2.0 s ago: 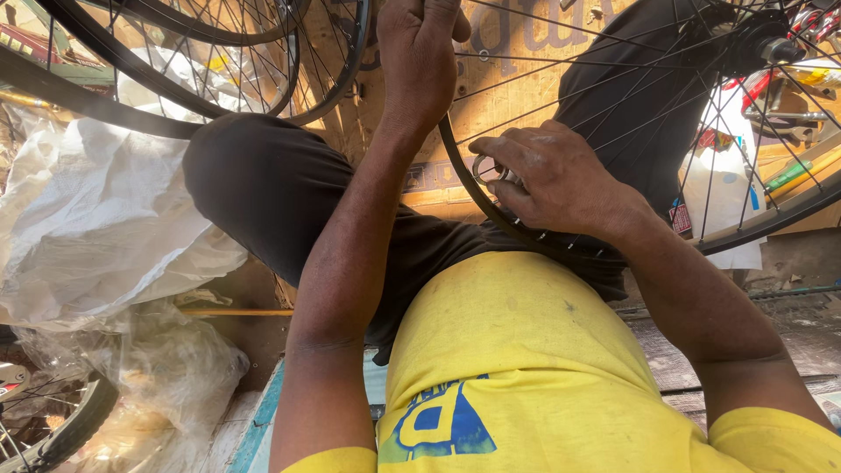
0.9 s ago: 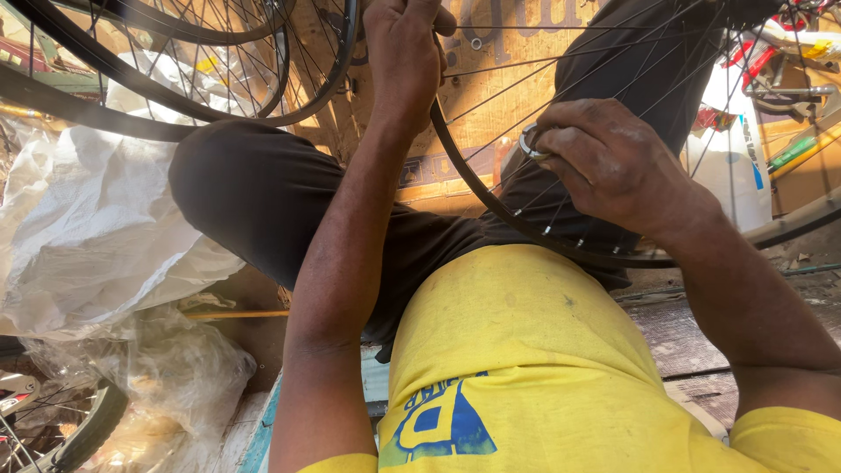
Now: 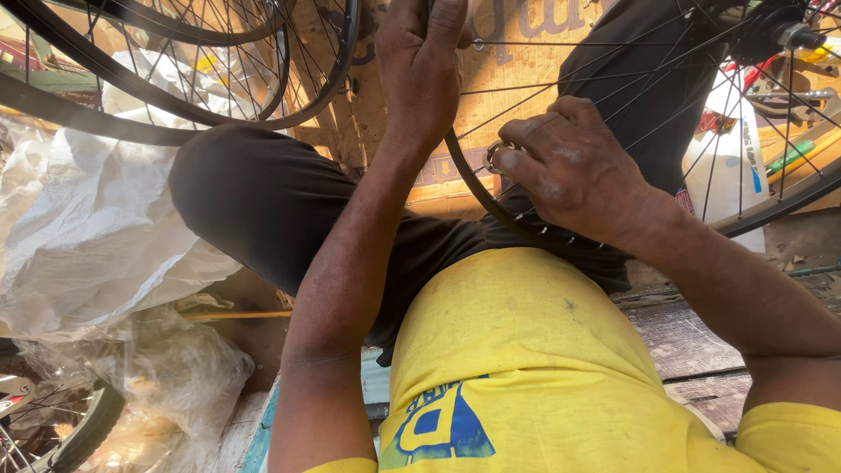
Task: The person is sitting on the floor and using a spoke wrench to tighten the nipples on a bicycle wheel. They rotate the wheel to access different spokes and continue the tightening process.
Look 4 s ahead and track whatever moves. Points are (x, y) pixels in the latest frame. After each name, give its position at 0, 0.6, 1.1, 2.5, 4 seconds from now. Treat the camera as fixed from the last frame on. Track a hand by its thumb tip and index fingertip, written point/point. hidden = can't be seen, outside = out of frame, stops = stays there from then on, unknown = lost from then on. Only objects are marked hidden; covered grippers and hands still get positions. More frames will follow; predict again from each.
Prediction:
black spoked bicycle wheel: (738, 39) (735, 22) (747, 13) (725, 23) (566, 2)
round metal spoke wrench: (502, 158) (499, 176) (504, 178) (520, 170) (446, 192)
left hand: outside/(463, 12) outside/(454, 36) (437, 9)/(457, 44) outside (304, 95)/(334, 97)
right hand: (513, 165)/(499, 158) (510, 176)/(514, 164) (521, 171)/(527, 163) (526, 179)/(517, 171) (447, 214)/(450, 195)

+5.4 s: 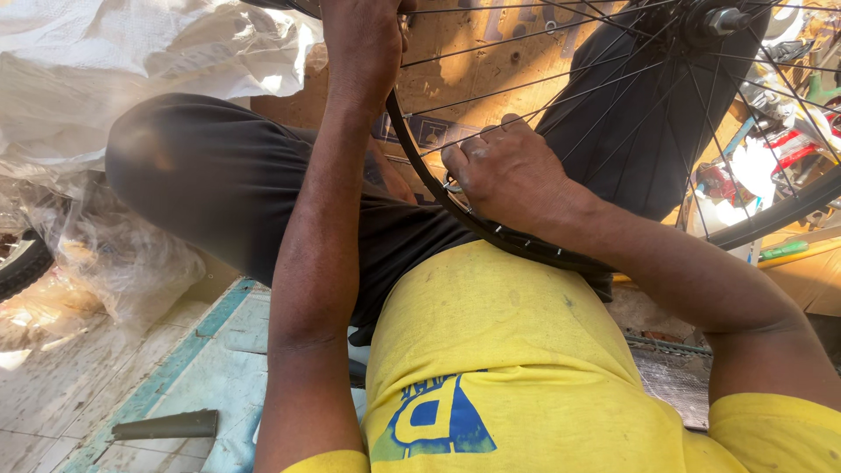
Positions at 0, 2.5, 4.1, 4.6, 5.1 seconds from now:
black spoked bicycle wheel: (683, 32) (690, 33) (713, 29) hidden hidden
round metal spoke wrench: (453, 181) (487, 196) stops
right hand: (463, 171)/(461, 158) (493, 217)/(474, 186) (500, 217)/(482, 185) (497, 203)/(484, 181) (498, 199)/(489, 185)

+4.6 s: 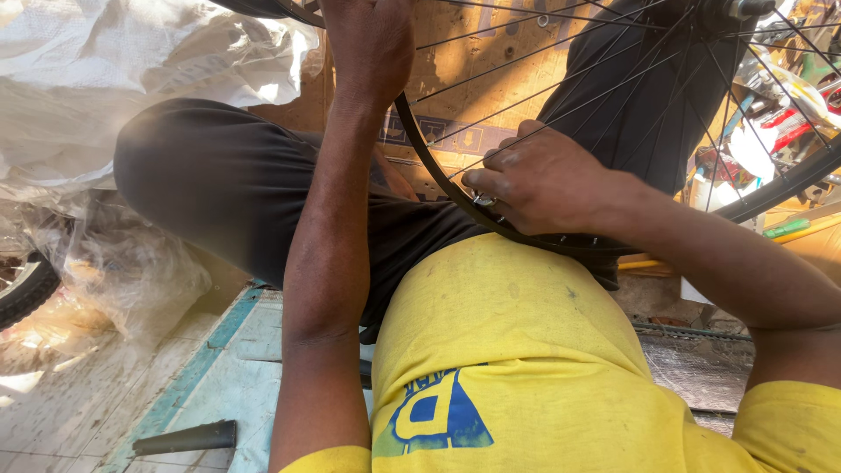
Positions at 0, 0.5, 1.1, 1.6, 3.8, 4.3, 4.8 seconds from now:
black spoked bicycle wheel: hidden hidden (692, 25) (671, 25) (660, 24) (657, 36) (656, 38)
round metal spoke wrench: (484, 196) (483, 194) (486, 176) (477, 176) (473, 174) (476, 185) (476, 183)
right hand: (495, 200)/(481, 179) (496, 196)/(486, 182) (481, 191)/(494, 172) (473, 179)/(481, 167) (486, 182)/(476, 174) (489, 196)/(481, 169) (479, 202)/(467, 168)

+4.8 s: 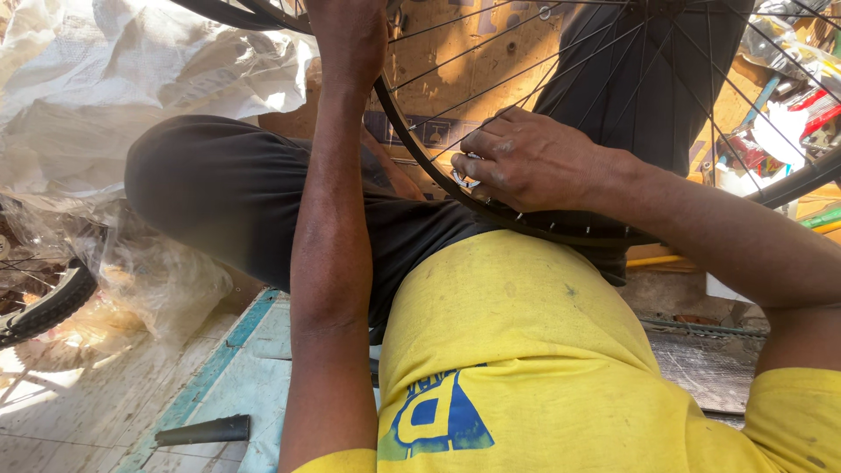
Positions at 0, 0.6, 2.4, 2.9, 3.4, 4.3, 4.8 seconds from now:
black spoked bicycle wheel: (653, 13) (662, 15) (673, 9) (671, 10) (670, 11) (661, 22) (656, 28)
right hand: (471, 194)/(457, 160) (470, 182)/(457, 154) (463, 190)/(448, 164) (450, 178)/(460, 158) (474, 173)/(462, 153) (469, 178)/(462, 159) (473, 171)/(458, 156)

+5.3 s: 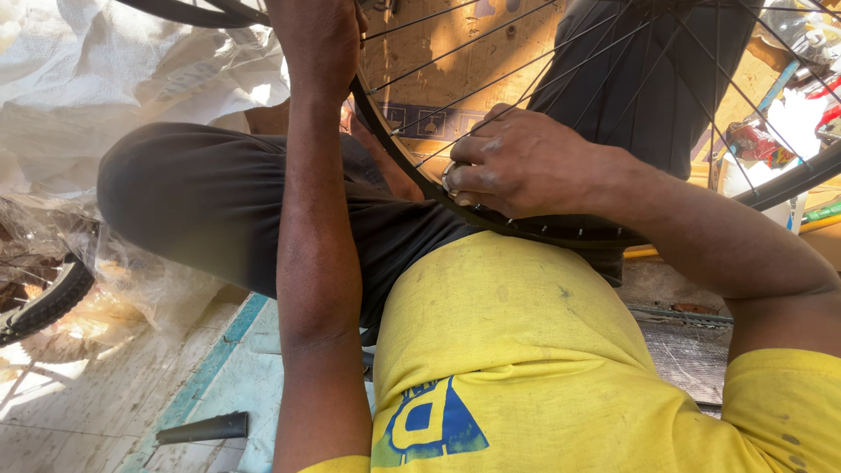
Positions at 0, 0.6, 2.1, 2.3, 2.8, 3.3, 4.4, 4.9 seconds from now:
black spoked bicycle wheel: (662, 13) outside outside outside outside outside outside outside
left hand: outside/(361, 7) outside outside outside outside outside outside outside
right hand: (463, 201)/(456, 182) (456, 194)/(452, 179) (469, 162)/(461, 155) (474, 175)/(462, 156) (467, 164)/(460, 156) (459, 175)/(457, 156) (461, 195)/(452, 173) (452, 181)/(437, 160)

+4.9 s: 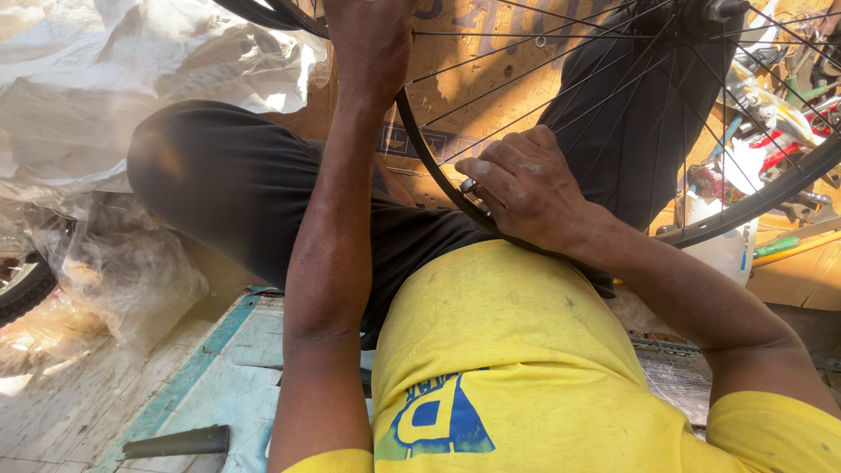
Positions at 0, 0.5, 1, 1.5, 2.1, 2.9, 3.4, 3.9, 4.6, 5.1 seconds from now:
black spoked bicycle wheel: (689, 26) (701, 17) (708, 17) (706, 21) (700, 22) (688, 24) (694, 21) (699, 22) (699, 22) (675, 27)
round metal spoke wrench: (470, 187) (499, 185) (497, 181) (487, 181) (487, 182) (476, 185) (499, 169) (491, 177) (496, 152) (457, 166)
left hand: outside outside/(416, 16) (414, 2)/(423, 19) (414, 1)/(418, 7) (416, 4)/(418, 10) (407, 4)/outside (410, 7)/outside (405, 4)/outside (416, 5)/outside outside/(415, 4)
right hand: (468, 189)/(460, 167) (499, 194)/(505, 177) (485, 196)/(505, 176) (480, 190)/(492, 177) (497, 192)/(490, 178) (489, 199)/(468, 165) (495, 180)/(503, 163) (478, 195)/(497, 174) (485, 163)/(499, 153) (462, 171)/(458, 144)

